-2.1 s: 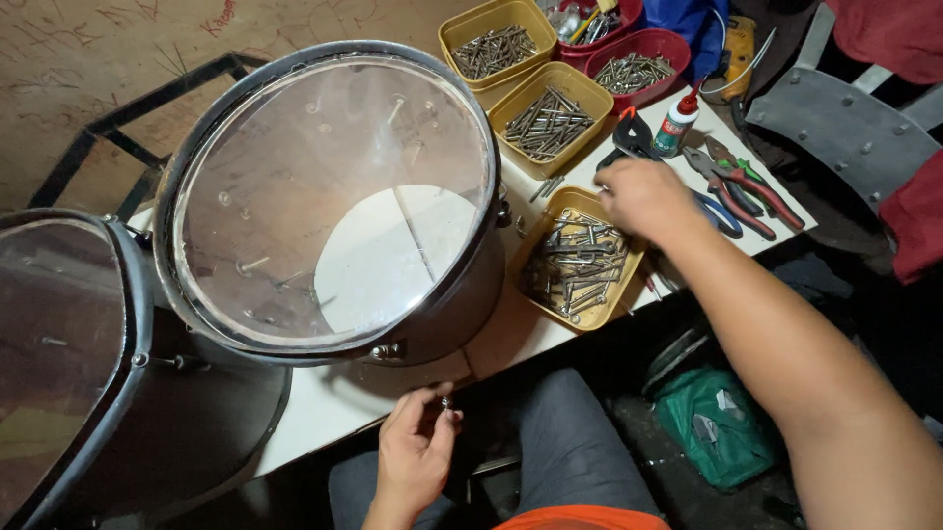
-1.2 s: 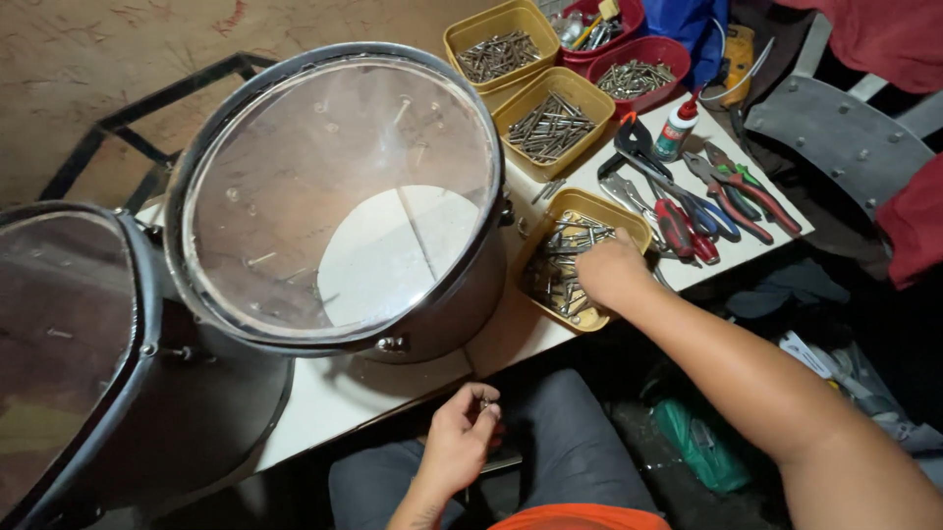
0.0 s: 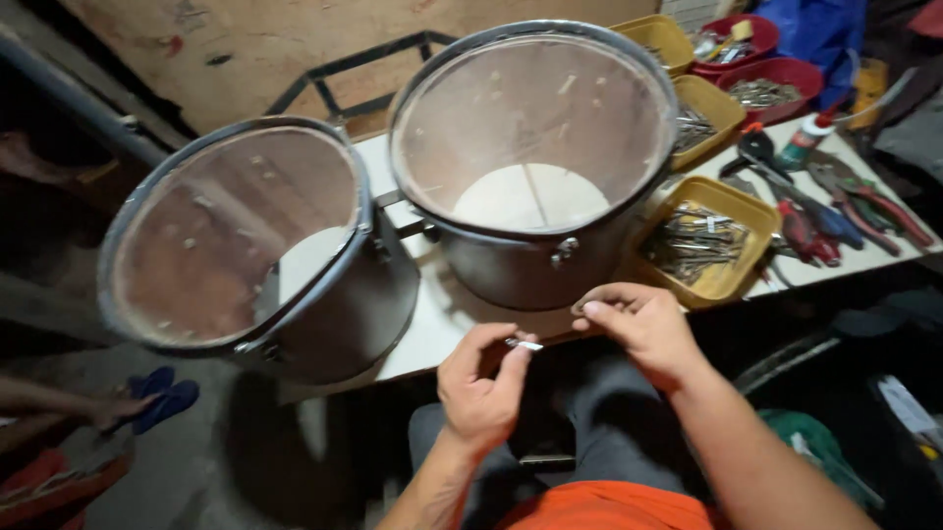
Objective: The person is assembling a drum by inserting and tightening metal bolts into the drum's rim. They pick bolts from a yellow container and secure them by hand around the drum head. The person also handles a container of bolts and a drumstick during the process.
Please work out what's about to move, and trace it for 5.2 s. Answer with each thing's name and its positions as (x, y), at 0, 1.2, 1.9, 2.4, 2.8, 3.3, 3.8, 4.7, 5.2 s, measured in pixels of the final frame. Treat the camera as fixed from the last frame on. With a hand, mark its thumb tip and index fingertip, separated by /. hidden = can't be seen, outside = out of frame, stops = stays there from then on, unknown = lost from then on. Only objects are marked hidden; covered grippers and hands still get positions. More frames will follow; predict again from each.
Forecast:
silver drum tension bolt: (523, 344) (398, 205) (395, 189) (401, 190) hidden hidden hidden (405, 206) (406, 206)
left hand: (520, 344)/(516, 329) (386, 206)/(377, 199) (399, 198)/(396, 183) (402, 197)/(405, 183) (402, 197)/(409, 186) (404, 196)/(406, 193) (403, 199)/(408, 196) (412, 222)/(387, 187) (414, 219)/(385, 176)
right hand: (586, 309)/(580, 304) (410, 239)/(402, 215) (566, 324)/(569, 318) (695, 268)/(694, 258) (675, 268)/(676, 258) (676, 269)/(675, 259) stops

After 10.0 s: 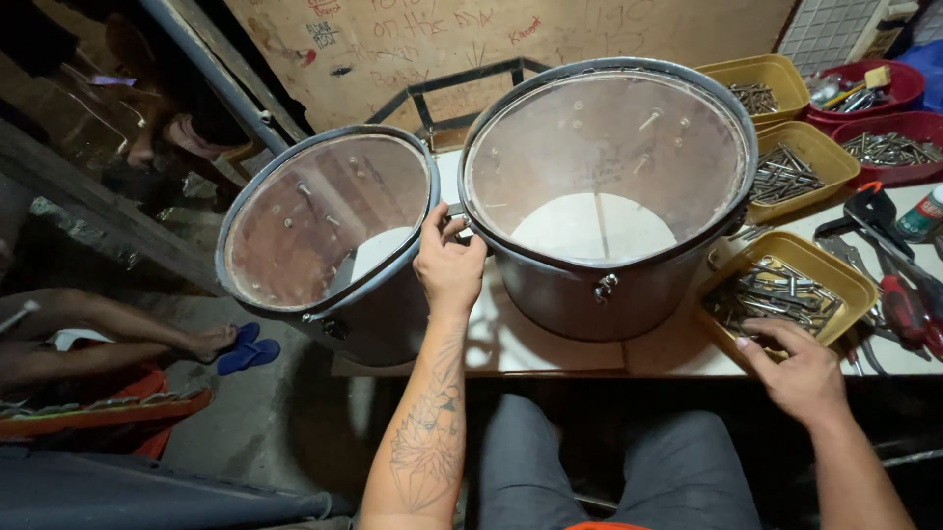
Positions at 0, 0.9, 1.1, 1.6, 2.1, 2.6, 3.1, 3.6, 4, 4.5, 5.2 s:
yellow container of bolts and wrenches: (785, 297) (785, 297) (785, 297) (785, 297) (777, 304) (782, 309) (839, 305) (841, 315) (845, 316) stops
left hand: (476, 235)/(444, 207) (447, 249)/(441, 220) (471, 235)/(452, 212) (469, 235)/(441, 212) (462, 239)/(442, 215) (461, 243)/(440, 227) (460, 238)/(445, 221) (460, 241)/(445, 224) (464, 242)/(447, 224) (462, 241)/(444, 225) (637, 365)/(618, 364)
right hand: (744, 340)/(745, 328) (743, 341)/(744, 328) (743, 342)/(745, 327) (746, 339)/(747, 328) (828, 334)/(839, 340) (831, 357)/(834, 357) (896, 372)/(899, 367) (903, 391)/(906, 377) (906, 392)/(921, 377) (913, 396)/(931, 380) (898, 402)/(900, 390)

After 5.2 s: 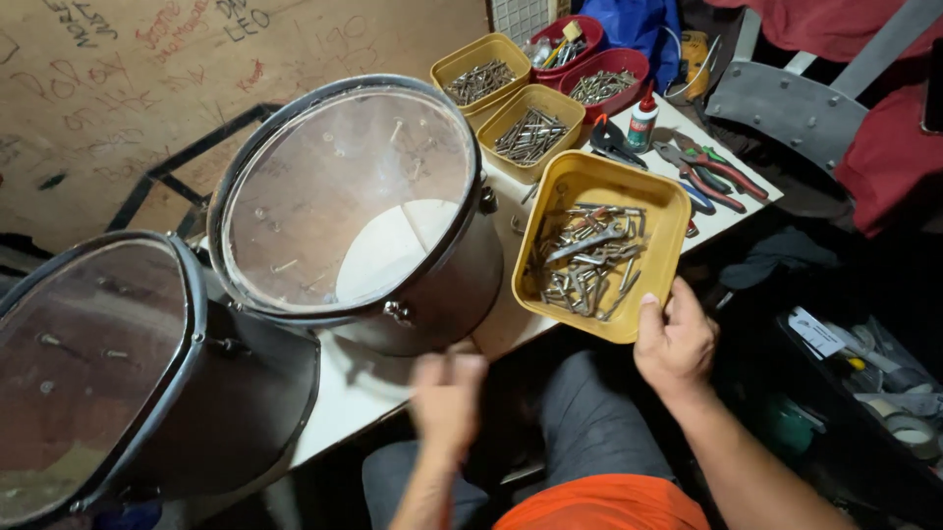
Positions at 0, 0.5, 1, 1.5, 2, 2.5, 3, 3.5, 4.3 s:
yellow container of bolts and wrenches: (600, 246) (572, 290) (560, 341) (553, 356) (541, 361) (544, 370) (550, 369) (571, 379) (570, 380)
left hand: (475, 358)/(463, 363) (510, 333)/(509, 314) (473, 340)/(494, 318) (470, 358)/(483, 319) (466, 366)/(468, 326) (463, 373)/(474, 336) (470, 373)/(479, 334) (482, 374)/(496, 342) (491, 374)/(502, 338)
right hand: (652, 299)/(652, 288) (632, 370)/(633, 347) (694, 318)/(691, 310) (583, 380)/(574, 357) (567, 356)/(567, 356) (559, 351)/(542, 335) (547, 390)/(563, 382) (524, 369)/(531, 368) (529, 367)/(527, 361)

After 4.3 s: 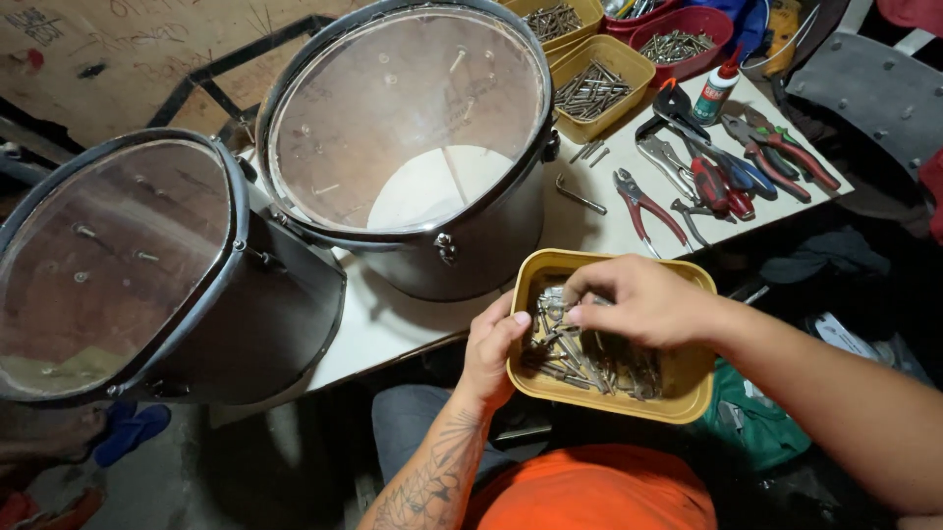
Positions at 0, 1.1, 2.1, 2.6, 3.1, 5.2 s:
yellow container of bolts and wrenches: (611, 336) (615, 334) (607, 333) (615, 339) (624, 327) (590, 69)
long metal bolt: (567, 306) (591, 294) hidden hidden hidden hidden
left hand: (531, 319)/(544, 286) (533, 317)/(544, 285) (528, 318)/(537, 287) (533, 323)/(544, 294) (544, 321)/(558, 302) (384, 412)/(378, 395)
right hand: (572, 316)/(568, 311) (599, 313)/(583, 318) (598, 309)/(586, 291) (597, 284)/(580, 264) (693, 332)/(683, 334) (612, 104)/(620, 69)

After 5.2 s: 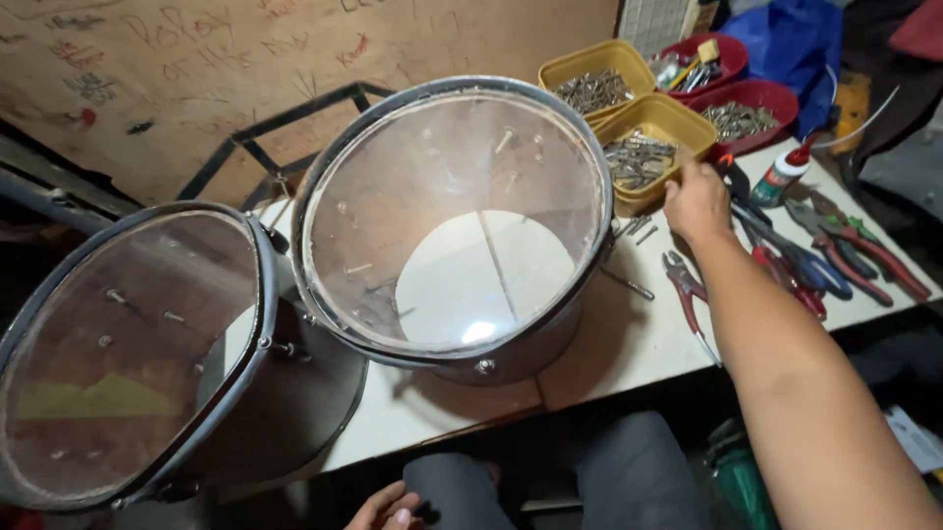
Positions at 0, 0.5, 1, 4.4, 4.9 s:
left hand: (406, 514)/(400, 487) (446, 489)/(439, 462) (507, 478)/(501, 449) unknown
right hand: (670, 184)/(680, 149) (621, 287)/(639, 285) (642, 343)/(633, 324) (537, 225)/(540, 202) (616, 338)/(616, 332)

